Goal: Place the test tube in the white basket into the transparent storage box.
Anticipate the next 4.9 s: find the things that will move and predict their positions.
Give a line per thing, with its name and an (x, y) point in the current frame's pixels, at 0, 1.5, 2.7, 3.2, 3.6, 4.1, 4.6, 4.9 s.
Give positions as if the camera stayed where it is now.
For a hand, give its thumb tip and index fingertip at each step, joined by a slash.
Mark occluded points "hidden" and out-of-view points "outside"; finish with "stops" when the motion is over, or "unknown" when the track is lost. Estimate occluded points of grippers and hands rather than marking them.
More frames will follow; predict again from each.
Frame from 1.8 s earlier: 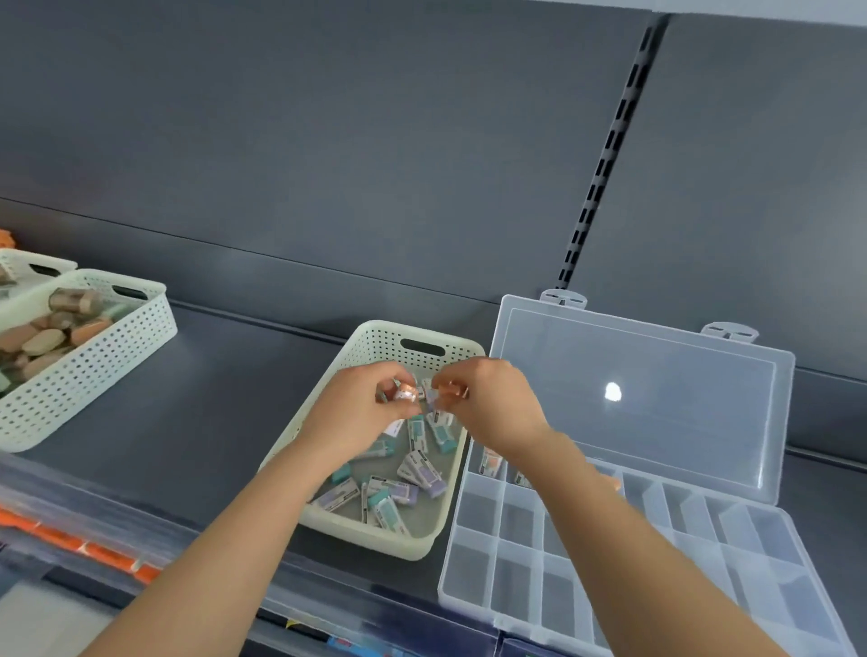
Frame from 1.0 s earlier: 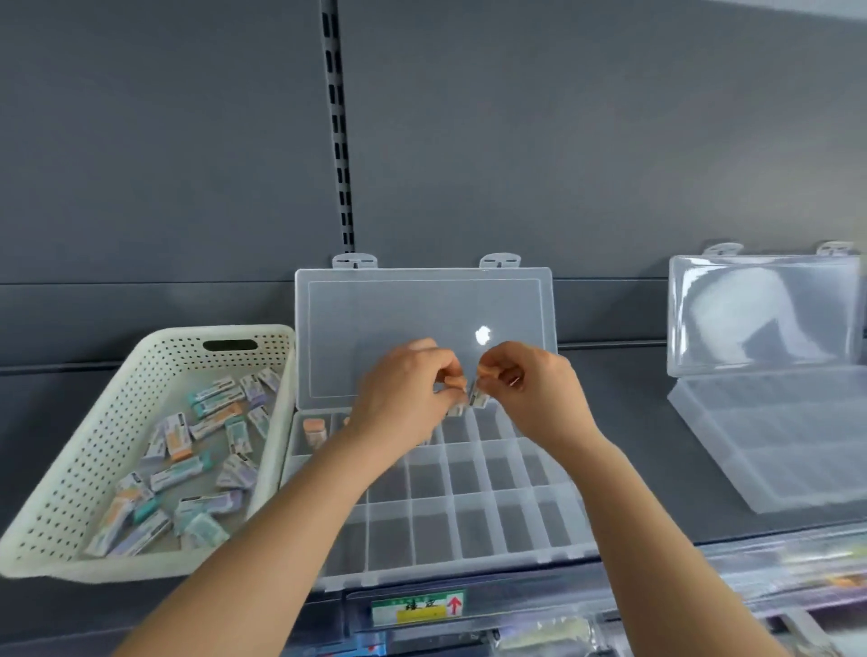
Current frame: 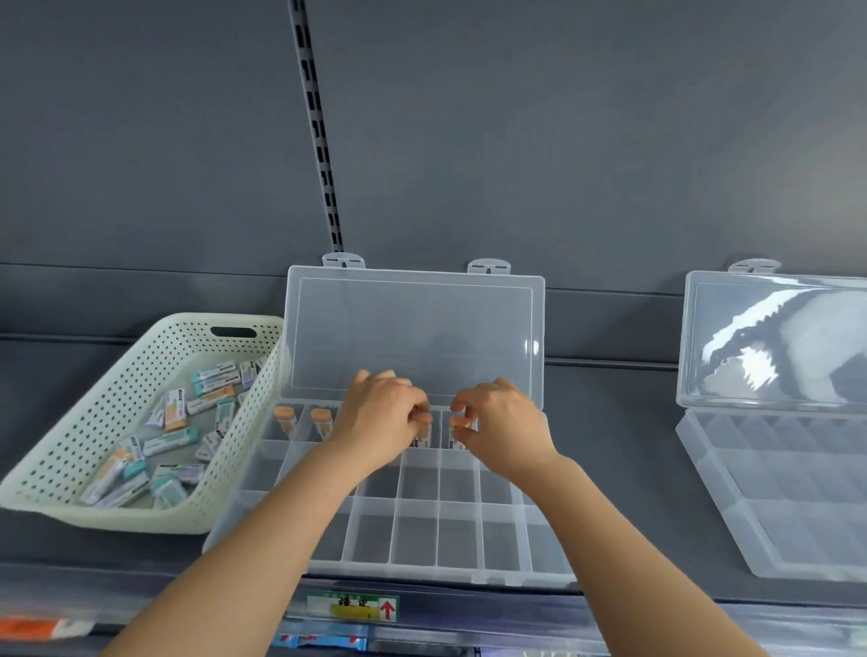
orange-capped tube: (106, 475) hidden (266, 387) (482, 402) (499, 426) (492, 431) stops
orange-capped tube: (210, 400) hidden (313, 373) (518, 408) (533, 433) (530, 435) stops
left hand: (432, 409)/(430, 402) (99, 466)/(124, 458) (273, 377)/(283, 358) (484, 391)/(488, 394) (507, 404)/(506, 402) (500, 412)/(500, 410) (502, 414)/(494, 401) (420, 382)/(421, 363)
right hand: (458, 414)/(452, 407) (202, 427)/(178, 410) (311, 370)/(307, 358) (519, 399)/(516, 392) (542, 415)/(532, 413) (539, 419)/(526, 418) (512, 414)/(515, 393) (456, 386)/(453, 362)

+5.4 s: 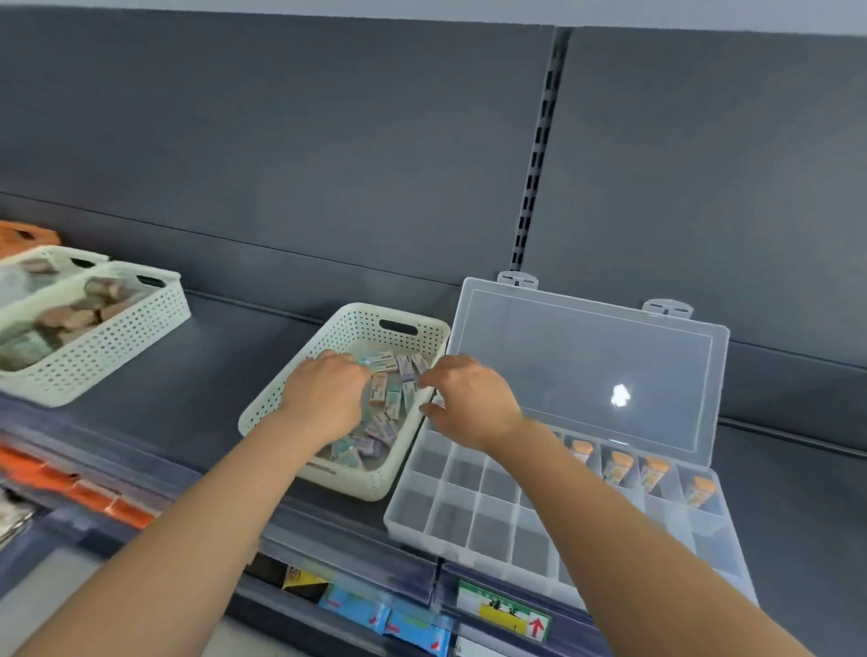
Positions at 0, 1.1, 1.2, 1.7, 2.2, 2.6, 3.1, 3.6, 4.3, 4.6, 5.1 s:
teal-capped tube: hidden hidden (340, 406) (434, 432) (435, 457) stops
teal-capped tube: hidden (384, 370) (398, 364) (471, 436) (466, 468) stops
teal-capped tube: hidden (349, 456) (349, 456) (349, 456) (349, 456) (349, 456) (349, 456) (361, 461) (336, 402) (378, 366) (508, 440)
teal-capped tube: hidden hidden (386, 400) (386, 400) (386, 400) (386, 400) (386, 400) (385, 394) (384, 385) (426, 368) (543, 439)
left hand: (342, 393)/(356, 391) (314, 416)/(322, 414) (338, 397)/(339, 394) (446, 428)/(451, 419) (443, 442)/(441, 435) (444, 447)/(446, 434) (356, 409)/(362, 408) (359, 451)/(363, 422) (342, 398)/(343, 380) (383, 362)/(400, 338) (513, 434)/(526, 430)
right hand: (423, 398)/(414, 377) (380, 371)/(382, 359) (404, 363)/(399, 350) (474, 429)/(478, 418) (460, 454)/(460, 446) (452, 457)/(458, 437) (391, 395)/(391, 387) (387, 393)/(395, 384) (381, 373)/(380, 362) (427, 362)/(425, 351) (543, 433)/(540, 423)

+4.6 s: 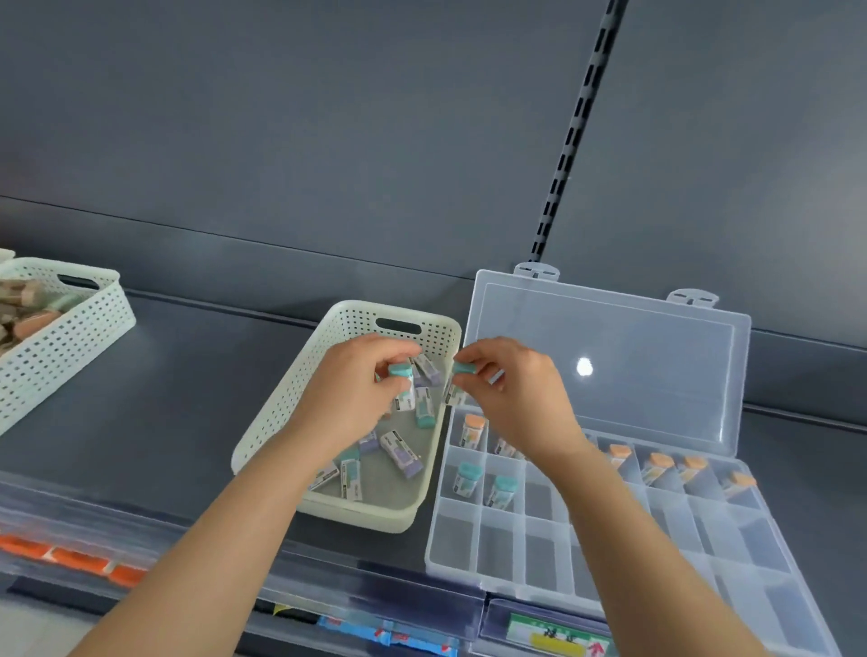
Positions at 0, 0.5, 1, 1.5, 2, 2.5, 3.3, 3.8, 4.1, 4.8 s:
teal-capped tube: (402, 383) (558, 458) (543, 494) (547, 500) stops
teal-capped tube: (459, 382) (597, 454) (588, 507) (597, 511) stops
teal-capped tube: (351, 474) (351, 474) (351, 474) (351, 474) (350, 472) (350, 471) (485, 394) (674, 496) (661, 515) (648, 522)
teal-capped tube: (424, 406) (424, 406) (424, 406) (424, 406) (424, 406) (455, 400) (522, 387) (715, 506) (703, 532) (692, 532)
left hand: (407, 377)/(425, 348) (565, 451)/(578, 446) (564, 490)/(571, 475) (562, 477)/(565, 449) (365, 471)/(373, 450) (357, 485)/(338, 459) (488, 386)/(489, 376) (673, 479)/(671, 465) (658, 498)/(652, 486) (646, 503)/(639, 483)
right hand: (459, 375)/(455, 361) (597, 448)/(594, 437) (591, 497)/(578, 482) (568, 475)/(566, 459) (429, 400)/(423, 389) (422, 422)/(419, 397) (522, 379)/(514, 356) (700, 493)/(696, 477) (688, 512)/(675, 495) (664, 510)/(657, 484)

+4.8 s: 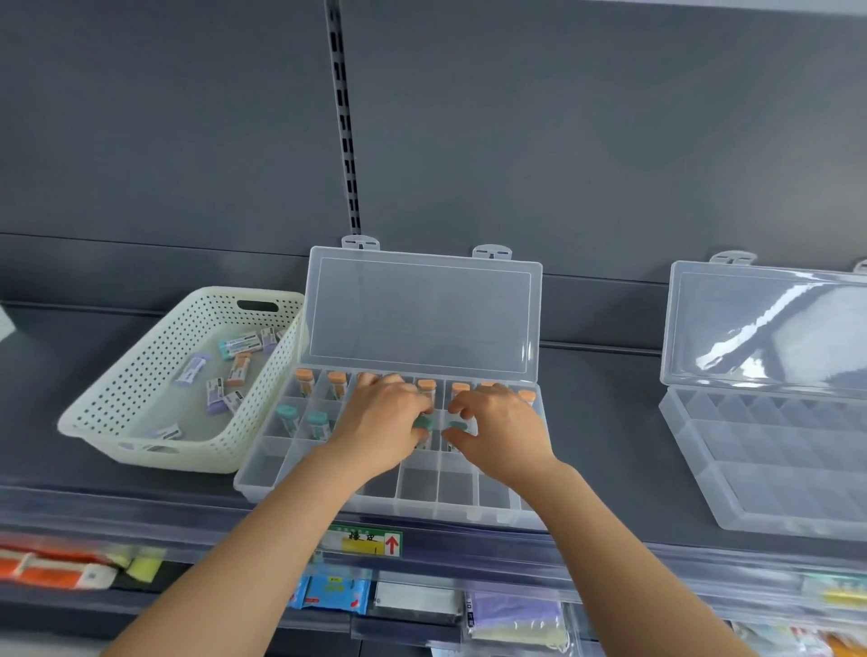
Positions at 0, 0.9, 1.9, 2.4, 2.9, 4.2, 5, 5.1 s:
teal-capped tube: (421, 431) hidden hidden (461, 438) stops
teal-capped tube: (454, 433) hidden hidden (503, 443) stops
teal-capped tube: (241, 348) (241, 348) (255, 333) (262, 325) (390, 375) (487, 433) (555, 447) (555, 447)
teal-capped tube: (238, 341) (238, 341) (230, 339) (244, 303) (397, 351) (535, 439) stops
left hand: (433, 420)/(435, 406) (188, 379)/(202, 364) (202, 353)/(208, 361) (224, 312)/(236, 305) (361, 363)/(370, 355) (504, 423)/(508, 408) (223, 380)/(230, 378) (183, 393)/(198, 386)
right hand: (444, 423)/(447, 404) (231, 369)/(236, 349) (238, 350)/(239, 345) (235, 311)/(242, 322) (396, 354)/(392, 346) (526, 430)/(529, 412) (299, 373)/(300, 359) (254, 377)/(257, 360)

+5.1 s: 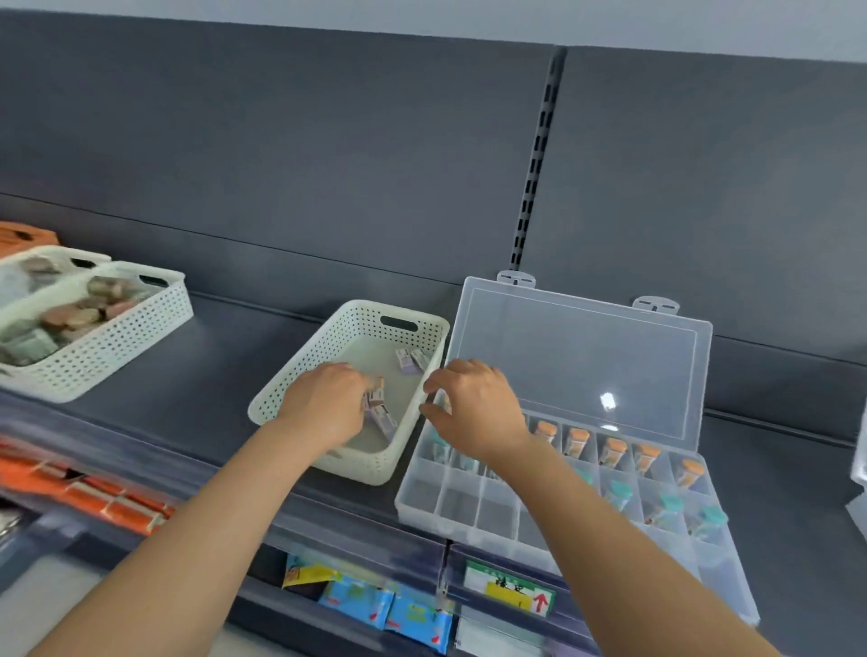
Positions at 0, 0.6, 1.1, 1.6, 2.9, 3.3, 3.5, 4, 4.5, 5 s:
purple-capped tube: (324, 438) (328, 440) (401, 413) (430, 478) (427, 490) stops
purple-capped tube: (383, 420) (370, 413) (452, 413) (465, 486) (458, 499) stops
purple-capped tube: (360, 404) (360, 404) (360, 404) (360, 404) (360, 404) (362, 404) (363, 376) (457, 403) (513, 495) (498, 510)
purple-capped tube: hidden hidden hidden (379, 419) (379, 419) (370, 411) (365, 391) (484, 408) (566, 516) (547, 529)
left hand: (354, 402)/(363, 397) (320, 435)/(319, 427) (395, 407)/(418, 391) (440, 465)/(446, 467) (324, 389)/(345, 385) (360, 416)/(360, 387) (357, 389)/(372, 373) (455, 403)/(469, 392) (516, 489)/(527, 484) (504, 493)/(514, 488)
right hand: (422, 399)/(422, 382) (382, 404)/(388, 403) (443, 415)/(457, 408) (453, 474)/(458, 473) (374, 400)/(393, 392) (394, 407)/(392, 405) (386, 386)/(383, 384) (490, 409)/(493, 392) (557, 507)/(559, 495) (534, 511)/(529, 506)

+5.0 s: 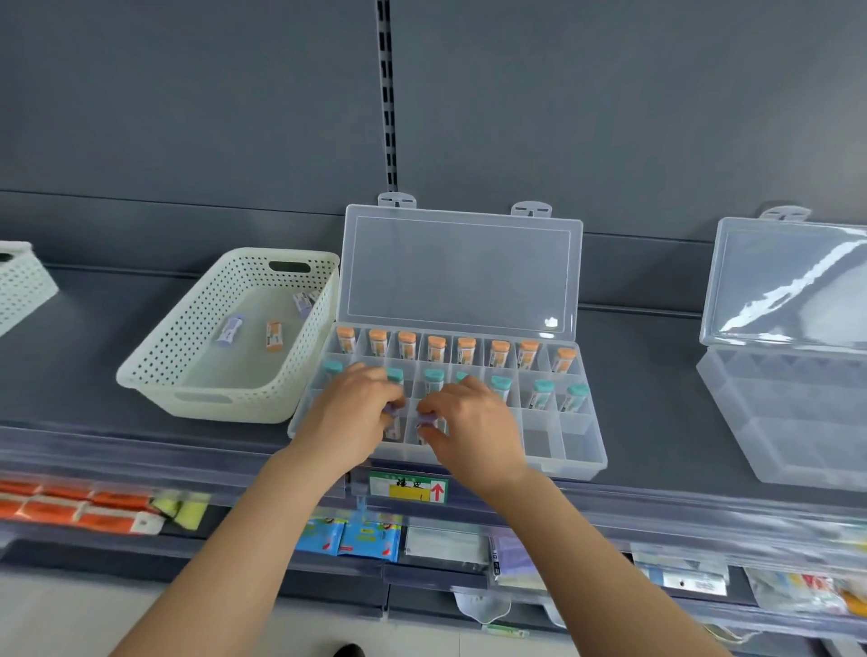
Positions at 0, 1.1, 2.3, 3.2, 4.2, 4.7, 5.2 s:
purple-capped tube: (230, 329) hidden (247, 301) (465, 409) (431, 434) hidden hidden
purple-capped tube: (302, 303) (302, 303) (282, 284) (502, 407) (473, 435) hidden hidden
left hand: (394, 405)/(405, 400) (217, 330)/(234, 329) (251, 304)/(246, 284) (471, 401)/(475, 402) (450, 390)/(457, 370) (271, 325)/(286, 309) (254, 339)/(282, 335)
right hand: (420, 415)/(417, 412) (277, 314)/(285, 303) (287, 285)/(282, 274) (500, 404)/(498, 394) (477, 390)/(471, 378) (314, 320)/(309, 308) (310, 307)/(311, 307)

